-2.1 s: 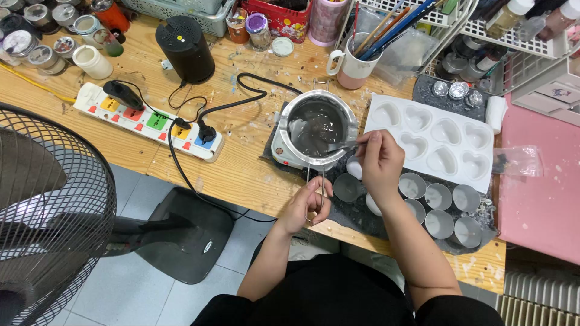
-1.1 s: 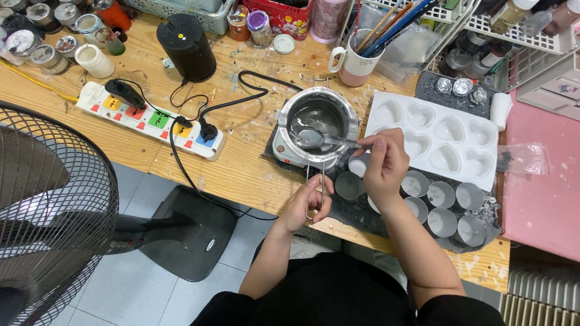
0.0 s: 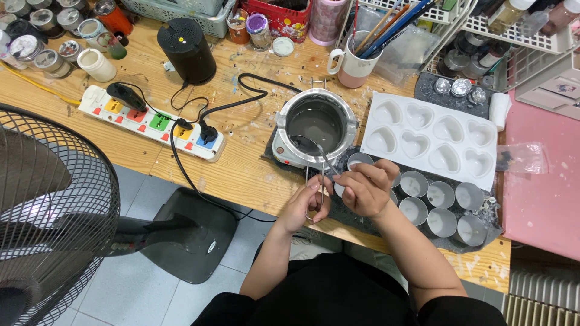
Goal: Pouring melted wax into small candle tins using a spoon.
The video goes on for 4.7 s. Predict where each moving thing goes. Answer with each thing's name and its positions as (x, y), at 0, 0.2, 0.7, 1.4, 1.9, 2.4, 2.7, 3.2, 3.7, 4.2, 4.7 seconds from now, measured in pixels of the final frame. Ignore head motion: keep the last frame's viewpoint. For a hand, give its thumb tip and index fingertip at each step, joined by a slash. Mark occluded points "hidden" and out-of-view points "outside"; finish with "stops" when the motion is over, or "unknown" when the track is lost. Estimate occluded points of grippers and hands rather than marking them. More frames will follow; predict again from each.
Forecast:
metal spoon: (324, 156) (325, 157) (324, 158) (333, 143) (333, 142) (333, 142) (341, 138) (332, 143) (337, 136) (330, 143) (332, 140)
right hand: (343, 182)/(340, 179) (343, 184)/(339, 179) (342, 183)/(338, 179) (384, 141)/(367, 145) (388, 133)/(370, 141) (388, 134)/(371, 140) (395, 136)/(378, 140) (384, 136)/(366, 142) (392, 131)/(373, 136) (363, 153)/(352, 151) (363, 153)/(352, 152)

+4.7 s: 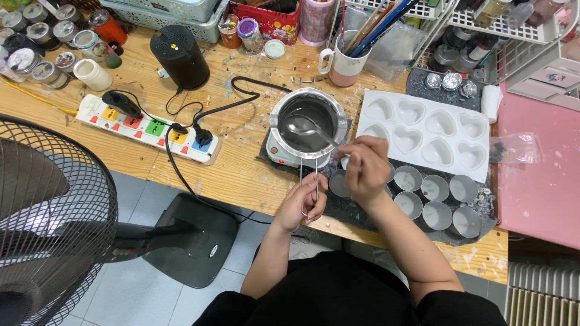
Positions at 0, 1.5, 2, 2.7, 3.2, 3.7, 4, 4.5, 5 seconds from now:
metal spoon: (322, 136) (324, 140) (321, 151) (321, 154) (325, 151) (351, 145) (480, 178) (524, 200) (366, 129)
left hand: (312, 179)/(324, 188) (312, 180)/(325, 188) (312, 179)/(325, 188) (312, 179)/(325, 187) (312, 180)/(324, 188) (312, 180)/(323, 188) (309, 173)/(321, 179) (309, 169)/(321, 176) (309, 173)/(326, 182)
right hand: (352, 148)/(342, 147) (368, 140)/(352, 143) (350, 175)/(341, 172) (349, 185)/(340, 178) (363, 166)/(351, 168) (409, 140)/(389, 145) (554, 216)/(527, 207) (551, 234)/(537, 221) (394, 151)/(386, 143)

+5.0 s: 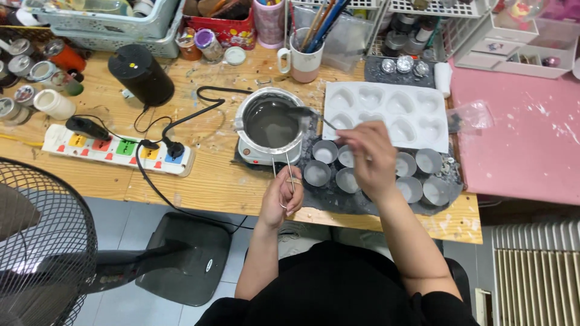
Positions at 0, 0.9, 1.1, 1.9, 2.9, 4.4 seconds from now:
metal spoon: (322, 120) (302, 118) (296, 128) (291, 132) (297, 122) (295, 123)
right hand: (351, 136)/(343, 130) (323, 110)/(314, 116) (313, 128)/(307, 130) (314, 133)/(311, 134) (311, 114)/(305, 117) (316, 114)/(308, 117)

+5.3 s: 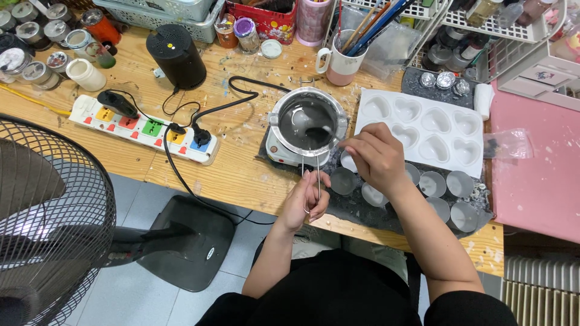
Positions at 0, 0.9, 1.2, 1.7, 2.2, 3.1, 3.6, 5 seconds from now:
metal spoon: (331, 134) (334, 133) (328, 143) (325, 138) (330, 124) (344, 127) (328, 147) (343, 117)
right hand: (344, 146)/(343, 142) (367, 129)/(355, 132) (353, 154)/(350, 154) (343, 154)/(343, 150) (344, 140)/(344, 136) (377, 116)/(361, 125) (349, 165)/(347, 162) (386, 113)/(373, 116)

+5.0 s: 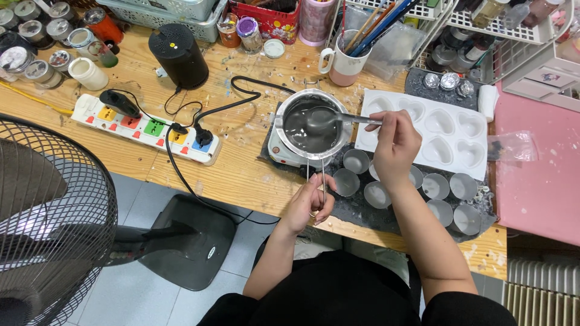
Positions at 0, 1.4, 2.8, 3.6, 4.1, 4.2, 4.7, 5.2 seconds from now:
metal spoon: (345, 118) (341, 119) (341, 117) (342, 115) (337, 127) (331, 122) (339, 115) (337, 117)
left hand: (311, 175)/(333, 190) (309, 174)/(330, 189) (298, 164)/(318, 181) (301, 163)/(319, 180) (301, 166)/(320, 183) (301, 167)/(320, 185) (301, 168)/(320, 185) (305, 168)/(325, 185)
right hand: (389, 114)/(376, 117) (358, 134)/(355, 133) (351, 137)/(352, 130) (375, 106)/(362, 111) (352, 129)/(353, 125) (345, 134)/(346, 127) (352, 123)/(354, 121) (347, 124)/(348, 120)

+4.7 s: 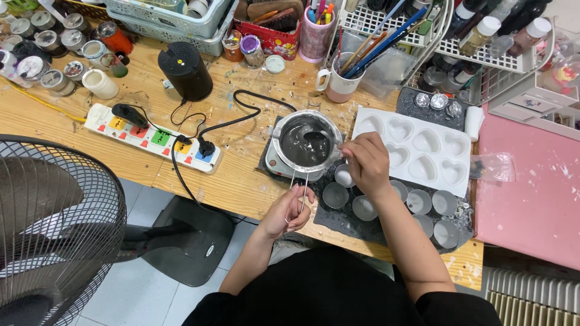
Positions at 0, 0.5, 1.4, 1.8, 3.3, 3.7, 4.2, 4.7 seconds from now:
left hand: (294, 185)/(310, 201) (297, 185)/(315, 202) (301, 186)/(319, 201) stops
right hand: (341, 148)/(342, 147) (335, 149)/(336, 145) (349, 136)/(346, 136) (357, 140)/(351, 141) (350, 153)/(344, 153) (360, 151)/(351, 147) (353, 164)/(344, 152) (343, 161)/(339, 154)

